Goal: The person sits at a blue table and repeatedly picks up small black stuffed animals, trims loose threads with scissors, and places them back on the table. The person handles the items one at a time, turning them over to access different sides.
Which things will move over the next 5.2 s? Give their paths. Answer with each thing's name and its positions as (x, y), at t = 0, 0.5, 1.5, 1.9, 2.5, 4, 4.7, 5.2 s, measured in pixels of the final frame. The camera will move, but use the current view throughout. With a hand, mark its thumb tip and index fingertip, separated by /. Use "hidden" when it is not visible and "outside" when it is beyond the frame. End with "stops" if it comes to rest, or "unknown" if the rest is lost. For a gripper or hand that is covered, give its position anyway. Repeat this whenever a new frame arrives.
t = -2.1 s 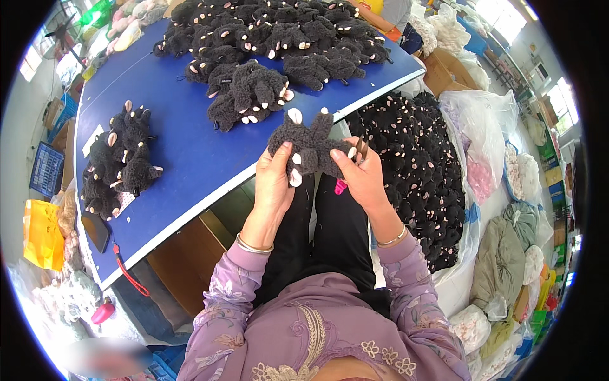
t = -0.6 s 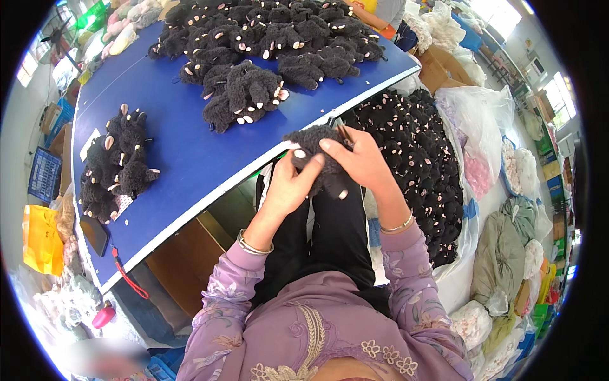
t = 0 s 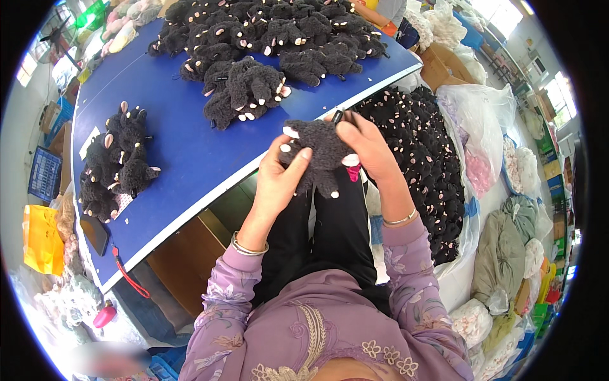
black stuffed animal: (319, 152) (354, 113) (330, 151) (302, 138) (210, 115) hidden hidden hidden
black stuffed animal: (254, 82) (254, 82) (254, 82) (254, 82) (254, 82) (269, 86) (269, 129) (273, 139)
thread snips with pink cord: (348, 121) (391, 92) (348, 111) (347, 131) (345, 164) (341, 123) (300, 122) (285, 119)
left hand: (308, 151)/(301, 139) (303, 171)/(286, 170) (327, 179)/(322, 188) (309, 164)/(315, 170) (216, 134)/(229, 138) (255, 98)/(246, 81) (259, 121)/(261, 101) (266, 137)/(261, 115)
right hand: (334, 127)/(330, 130) (370, 91)/(361, 96) (334, 108)/(333, 122) (308, 153)/(313, 147) (330, 170)/(329, 168) (325, 127)/(321, 132) (288, 135)/(291, 119) (278, 129)/(275, 123)

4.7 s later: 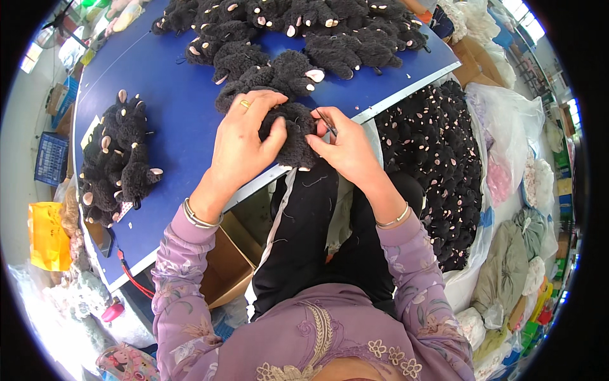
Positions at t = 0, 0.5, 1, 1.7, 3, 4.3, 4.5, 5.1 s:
black stuffed animal: (290, 131) (295, 142) (292, 145) (292, 143) (299, 132) (318, 139) (315, 142) (307, 126)
thread snips with pink cord: (327, 124) (310, 118) (309, 118) (307, 124) (350, 91) (343, 91) (345, 89) (343, 95)
left hand: (279, 123)/(283, 99) (287, 139)/(282, 112) (286, 133)/(283, 127) (281, 118)/(276, 121) (195, 79)/(195, 90) (293, 150)/(311, 122) (289, 141)/(306, 118) (286, 121)/(296, 110)
right hand: (312, 138)/(316, 119) (301, 131)/(298, 122) (301, 132)/(302, 126) (306, 132)/(313, 128) (334, 97)/(349, 108) (334, 89)/(324, 103) (328, 96)/(324, 106) (326, 95)/(321, 105)

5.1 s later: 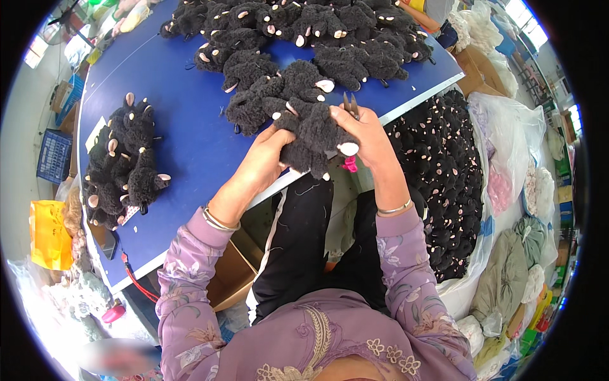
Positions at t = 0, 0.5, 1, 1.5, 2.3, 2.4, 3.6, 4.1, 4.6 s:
black stuffed animal: (314, 136) (325, 135) (321, 127) (292, 107) (304, 113) (304, 113) (311, 137) (318, 121) (302, 111)
thread snips with pink cord: (351, 108) (372, 98) (371, 104) (350, 126) (341, 122) (342, 123) (362, 111) (365, 97) (340, 142)
left hand: (295, 132)/(305, 121) (316, 161)/(314, 165) (311, 157)/(313, 153) (301, 131)/(302, 143) (296, 126)/(298, 125) (296, 125)/(298, 124) (281, 114)/(284, 125) (271, 108)/(281, 116) (259, 101)/(267, 108)
right hand: (335, 107)/(329, 117) (356, 94)/(353, 103) (347, 115)/(337, 94) (347, 101)/(330, 107) (314, 129)/(311, 114) (313, 130)/(310, 115) (345, 103)/(342, 115) (349, 89)/(351, 107) (335, 138)/(327, 151)

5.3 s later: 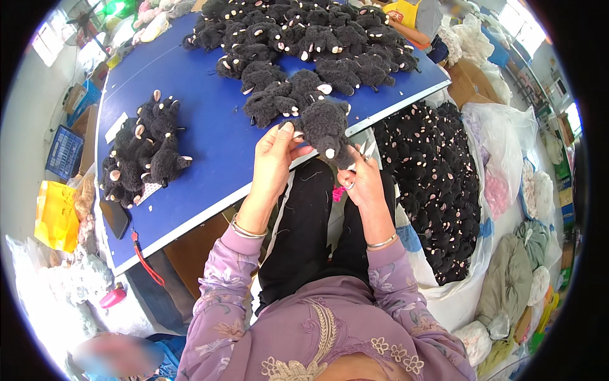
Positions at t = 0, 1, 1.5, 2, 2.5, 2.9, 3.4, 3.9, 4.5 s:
black stuffed animal: (324, 129) (139, 139) stops
black stuffed animal: (269, 103) (269, 103) (271, 105) (277, 118) (329, 162) (334, 154) (330, 162) (339, 159) (333, 154)
thread snips with pink cord: (362, 154) (362, 162) (354, 164) (355, 164) (368, 152) (374, 163) (387, 158) (387, 142) (410, 138)
left hand: (284, 125)/(296, 131) (109, 122)/(104, 115) (274, 119)/(267, 94) (271, 126)/(276, 121) (313, 165)/(317, 151) (304, 143)/(316, 136) (327, 165)/(329, 148) (317, 150)/(323, 140) (331, 174)/(331, 158)
right hand: (348, 148)/(348, 152) (344, 161)/(340, 165) (344, 160)/(334, 169) (343, 160)/(335, 168) (347, 157)/(347, 154) (354, 160)/(352, 158) (363, 157)/(370, 146) (371, 139)/(368, 145) (391, 132)/(384, 137)

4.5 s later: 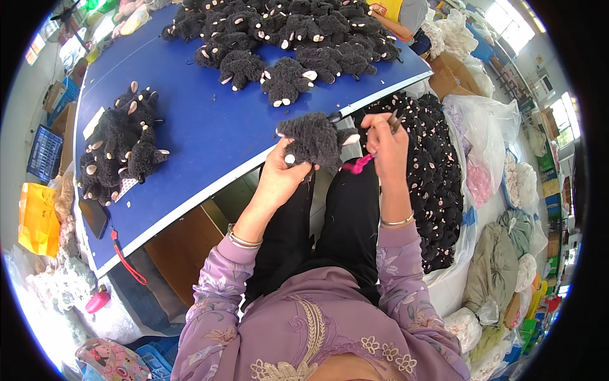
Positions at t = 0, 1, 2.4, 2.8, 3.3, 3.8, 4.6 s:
black stuffed animal: (314, 141) (314, 147) (313, 172) (313, 152) (319, 151) (305, 139) (291, 156)
thread snips with pink cord: (393, 125) (364, 144) (345, 135) (355, 130) (359, 130) (367, 139) (408, 192)
left hand: (312, 162)/(312, 145) (310, 168)/(315, 164) (283, 143)/(301, 136) (277, 138)/(302, 130) (288, 143)/(296, 138) (286, 152)/(281, 137) (262, 171)/(258, 156)
right hand: (373, 119)/(366, 124) (347, 136)/(349, 136) (333, 135)/(323, 137) (338, 135)/(331, 127) (344, 129)/(335, 122) (358, 136)/(346, 139) (400, 187)/(389, 190)

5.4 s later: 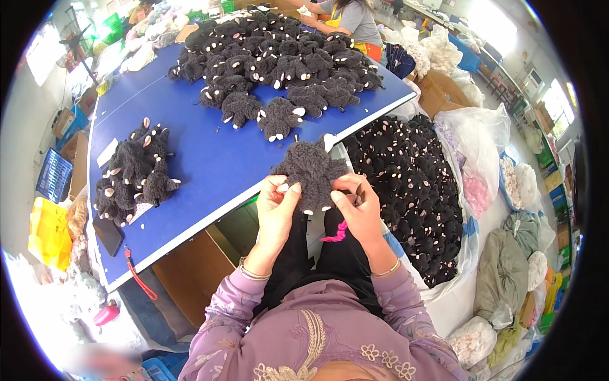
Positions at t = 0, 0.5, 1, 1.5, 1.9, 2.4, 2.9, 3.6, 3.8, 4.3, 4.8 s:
black stuffed animal: (310, 173) (311, 180) (305, 171) (322, 175) (308, 181) (326, 189) (316, 194) (317, 202) (321, 208) (332, 205) (331, 200)
thread snips with pink cord: (358, 195) (357, 193) (364, 186) (365, 185) (377, 181) (375, 176) (360, 193) (342, 196) (349, 193) (368, 185) (360, 170)
left hand: (299, 187)/(290, 180) (290, 188)/(283, 182) (289, 184)/(282, 175) (290, 183)/(292, 173) (312, 199)/(316, 197) (315, 209)/(319, 205) (305, 209)/(311, 203) (309, 218)/(316, 209) (311, 219)/(318, 210) (313, 217)/(317, 219) (316, 216)/(320, 217)
right hand: (332, 195)/(337, 182) (333, 196)/(329, 190) (345, 184)/(343, 181) (340, 184)/(342, 176) (357, 179)/(353, 176) (357, 175)/(353, 174) (345, 200)/(351, 197) (332, 208)/(335, 204) (332, 213)/(336, 206) (359, 194)/(356, 195) (346, 171)/(350, 178)

